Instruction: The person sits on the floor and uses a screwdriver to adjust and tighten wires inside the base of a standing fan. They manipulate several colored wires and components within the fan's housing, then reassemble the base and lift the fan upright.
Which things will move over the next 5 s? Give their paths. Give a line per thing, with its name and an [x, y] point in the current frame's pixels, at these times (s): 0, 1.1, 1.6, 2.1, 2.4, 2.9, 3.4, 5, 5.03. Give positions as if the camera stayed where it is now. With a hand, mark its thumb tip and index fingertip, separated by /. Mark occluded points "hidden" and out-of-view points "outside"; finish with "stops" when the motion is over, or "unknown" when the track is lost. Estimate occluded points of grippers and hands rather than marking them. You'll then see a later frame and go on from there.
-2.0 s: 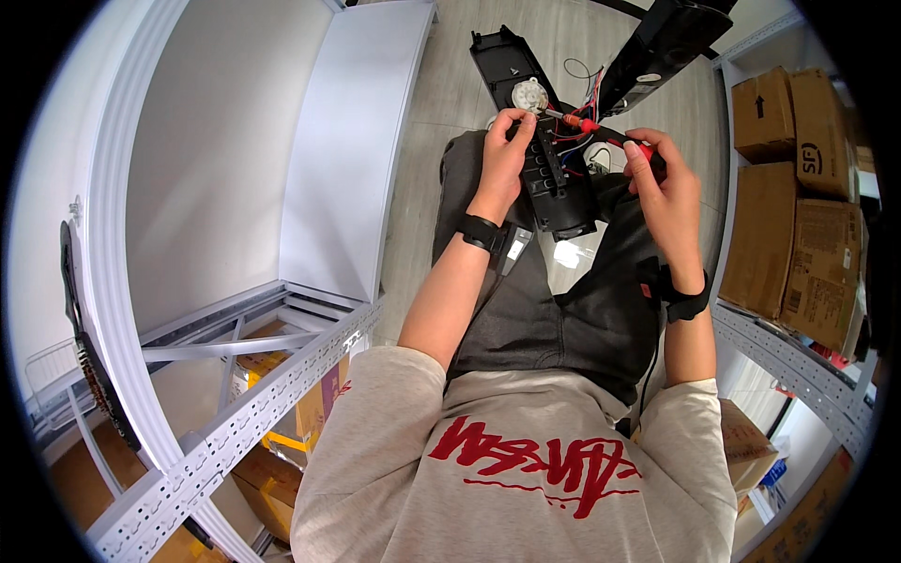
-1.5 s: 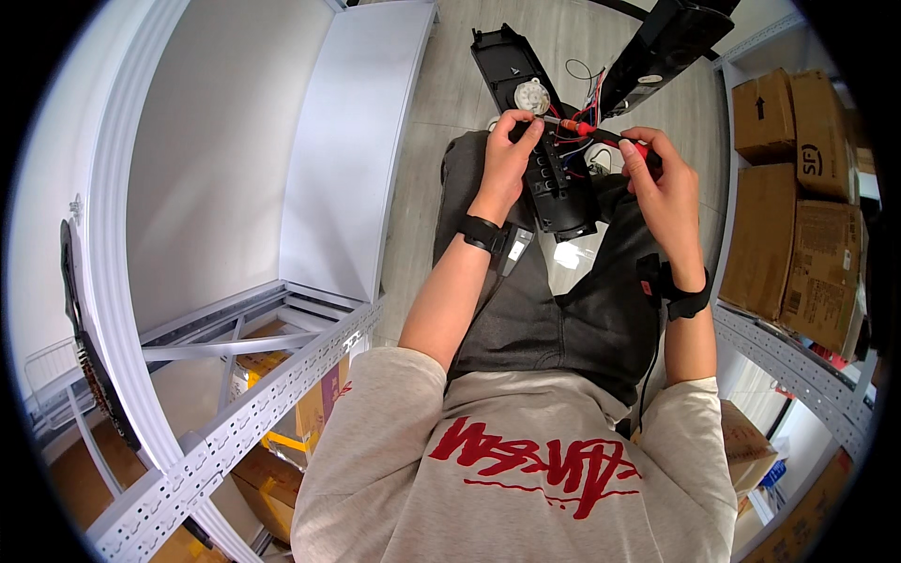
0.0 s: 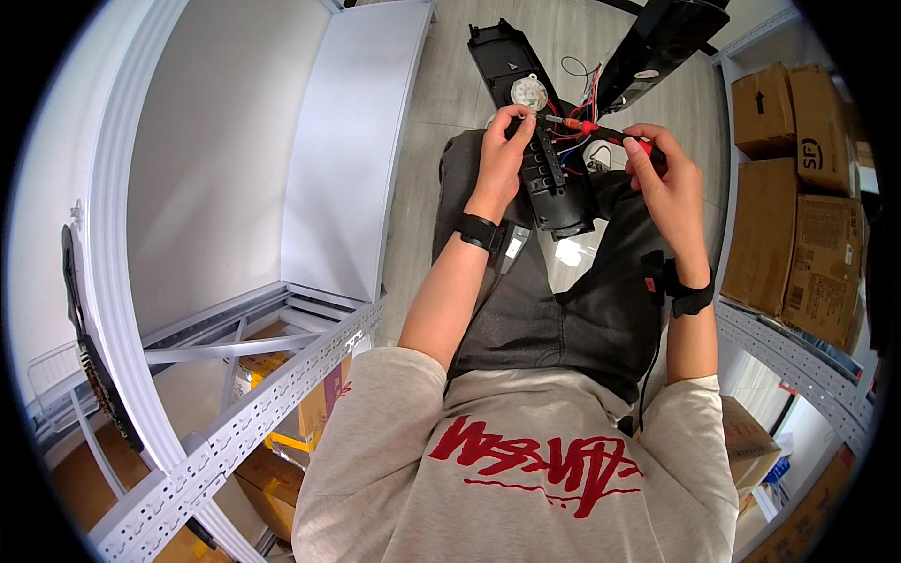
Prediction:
red and black screwdriver: [605, 132] [602, 135] [623, 142] [617, 184] [609, 188] [601, 189] stops
left hand: [532, 118]/[533, 114] [526, 114]/[528, 109] [547, 135]/[524, 89] stops
right hand: [626, 143]/[627, 134] [631, 147]/[618, 138] [651, 151]/[646, 145] [636, 181]/[641, 176] [626, 186]/[633, 181] [617, 186]/[624, 182] [614, 179]/[628, 168] [624, 184]/[648, 175] [623, 188]/[646, 175]

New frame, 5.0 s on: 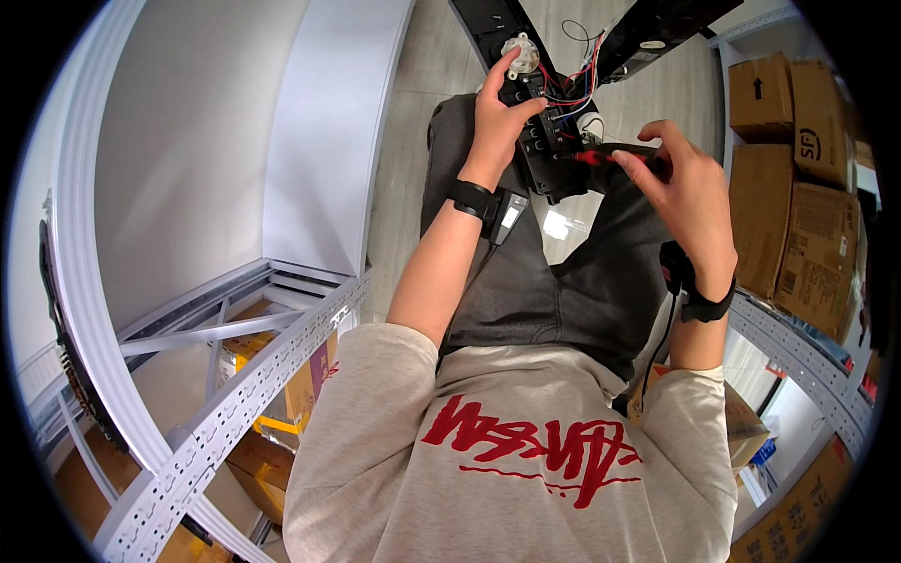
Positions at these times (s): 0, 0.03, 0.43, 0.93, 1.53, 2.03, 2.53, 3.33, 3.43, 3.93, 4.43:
right hand: [629, 154]/[654, 146] [629, 157]/[652, 146] [631, 155]/[656, 155] [635, 157]/[654, 152] [631, 165]/[654, 157] [626, 163]/[644, 152] [625, 159]/[653, 163] [617, 162]/[647, 165] [621, 158]/[650, 160] [625, 166]/[650, 166] [630, 165]/[653, 154]

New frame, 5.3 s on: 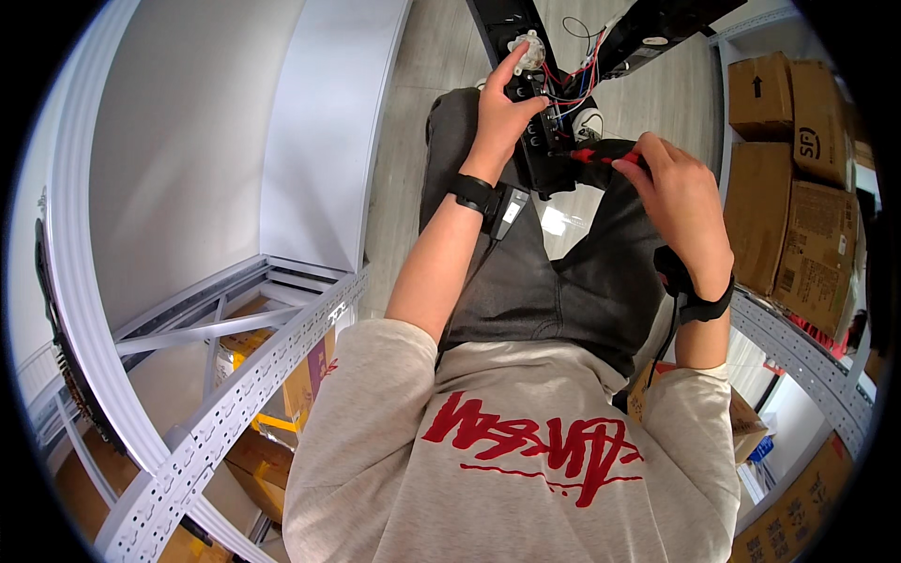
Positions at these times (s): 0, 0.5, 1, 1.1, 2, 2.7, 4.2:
red and black screwdriver: [600, 156] [606, 151] [593, 82] [591, 82] [589, 77] [592, 76] [613, 90]
left hand: [545, 101]/[525, 44] [547, 100]/[519, 41] [550, 104]/[525, 42] [550, 104]/[524, 42] [554, 110]/[535, 47] [556, 114]/[543, 52] [522, 74]/[510, 53]
right hand: [624, 162]/[649, 159] [635, 152]/[658, 151] [621, 91]/[637, 84] [619, 90]/[633, 83] [625, 85]/[618, 65] [615, 80]/[623, 62] [632, 97]/[637, 85]

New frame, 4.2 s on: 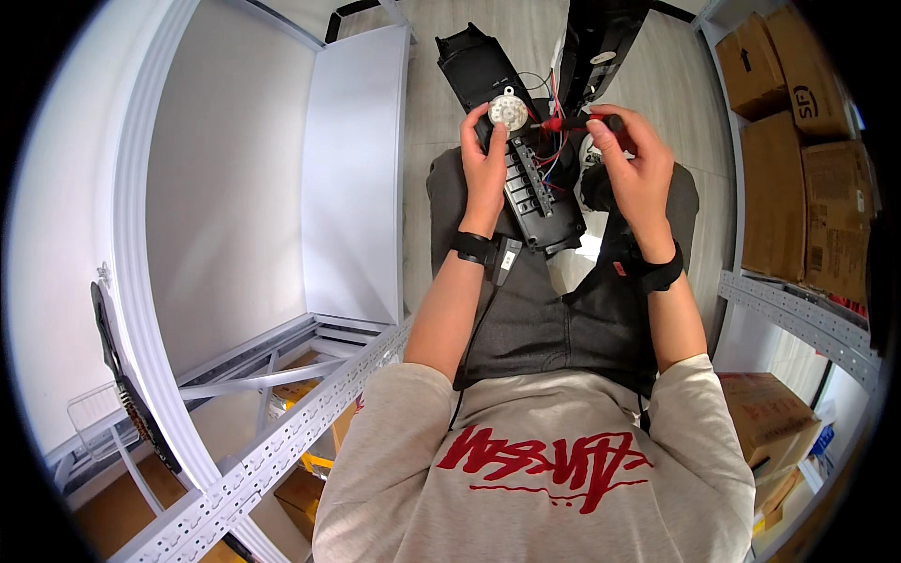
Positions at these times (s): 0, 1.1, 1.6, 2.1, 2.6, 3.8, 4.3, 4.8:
red and black screwdriver: [573, 124] [563, 126] [573, 123] [572, 122] [566, 123] [584, 116] [569, 111] [568, 102]
right hand: [591, 125]/[595, 111] [592, 126]/[586, 114] [616, 119]/[601, 114] [617, 117]/[600, 112] [604, 119]/[592, 111] [627, 119]/[614, 108] [602, 125]/[597, 106] [602, 115]/[597, 98]

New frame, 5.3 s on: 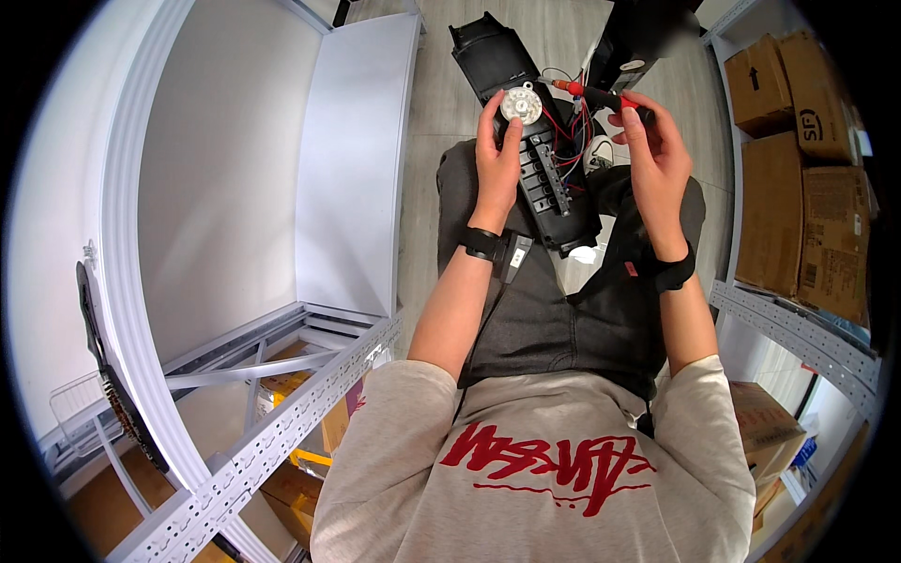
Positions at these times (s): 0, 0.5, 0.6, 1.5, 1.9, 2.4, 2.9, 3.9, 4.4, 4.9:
red and black screwdriver: [594, 94] [572, 85] [575, 85] [591, 127] [591, 127] [589, 129] [579, 137] [556, 149] [558, 146] [587, 106]
left hand: [519, 120]/[502, 92] [519, 119]/[504, 91] [518, 118]/[510, 93] [520, 119]/[523, 108] stops
right hand: [625, 111]/[622, 93] [594, 99]/[593, 81] [600, 102]/[600, 83] [629, 139]/[622, 120] [631, 137]/[622, 120] [629, 140]/[620, 123] [606, 158]/[608, 136] [564, 180]/[586, 158] [574, 174]/[589, 152] [606, 125]/[618, 107]

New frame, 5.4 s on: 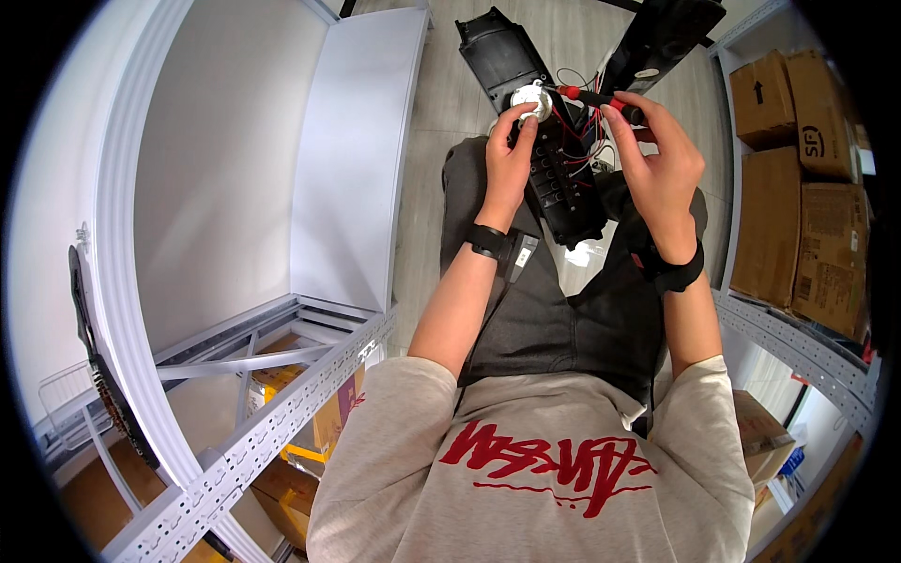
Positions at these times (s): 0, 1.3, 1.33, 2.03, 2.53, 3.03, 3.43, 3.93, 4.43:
red and black screwdriver: [590, 99] [573, 68] [572, 67] [578, 67] [575, 69] [577, 70] [580, 69] stops
right hand: [609, 111]/[621, 96] [560, 60]/[573, 40] [562, 62]/[571, 40] [576, 64]/[589, 51] [580, 60]/[585, 40] [593, 62]/[608, 51] [597, 57]/[619, 51] [595, 66]/[617, 57] [588, 69]/[610, 60]

